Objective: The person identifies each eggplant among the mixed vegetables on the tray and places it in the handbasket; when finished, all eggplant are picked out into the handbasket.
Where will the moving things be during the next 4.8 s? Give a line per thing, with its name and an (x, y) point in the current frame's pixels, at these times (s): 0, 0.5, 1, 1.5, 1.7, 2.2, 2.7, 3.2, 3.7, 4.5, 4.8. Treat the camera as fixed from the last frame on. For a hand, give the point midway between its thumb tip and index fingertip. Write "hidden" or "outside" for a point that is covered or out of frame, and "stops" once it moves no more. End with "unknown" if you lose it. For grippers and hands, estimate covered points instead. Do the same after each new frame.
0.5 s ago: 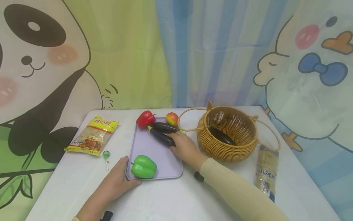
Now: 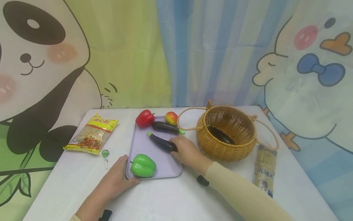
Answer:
dark purple eggplant with green stem: (163, 144) (164, 149) (167, 148) (171, 142) (173, 140) (182, 132) (198, 123) (212, 117) (225, 119) (231, 123) (230, 125)
right hand: (168, 148) (170, 154) (174, 152) (179, 147) (181, 144) (190, 139) (204, 129) (220, 123) (234, 125) (238, 129) (234, 129)

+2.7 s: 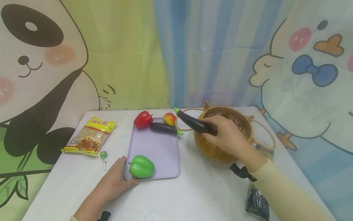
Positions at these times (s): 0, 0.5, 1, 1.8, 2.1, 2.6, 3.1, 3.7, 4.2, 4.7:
dark purple eggplant with green stem: (195, 123) (209, 118) (223, 119) (228, 123) (227, 125) (225, 129) (225, 131) (227, 133) stops
right hand: (202, 130) (217, 123) (231, 125) (235, 129) (231, 129) (230, 133) (231, 134) (219, 118) (194, 131) (174, 146)

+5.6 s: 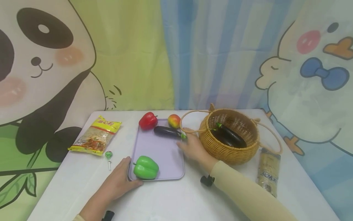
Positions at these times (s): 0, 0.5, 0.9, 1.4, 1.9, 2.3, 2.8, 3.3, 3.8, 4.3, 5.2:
dark purple eggplant with green stem: (168, 132) (168, 132) (168, 133) (167, 136) (167, 142) (167, 144) (171, 146) (177, 141) (192, 126) (211, 116) (228, 122)
right hand: (178, 135) (177, 135) (175, 135) (174, 141) (176, 146) (177, 150) (183, 153) (192, 147) (206, 135) (224, 125) (241, 130)

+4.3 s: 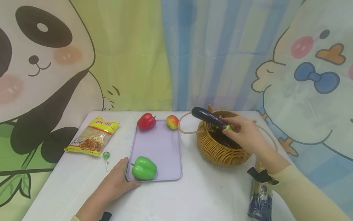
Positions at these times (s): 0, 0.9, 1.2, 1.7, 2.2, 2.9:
dark purple eggplant with green stem: (209, 117) (226, 123) (225, 127) (222, 130) (222, 131) (221, 133)
right hand: (222, 126) (238, 131) (236, 131) (232, 132) (230, 136) (230, 140)

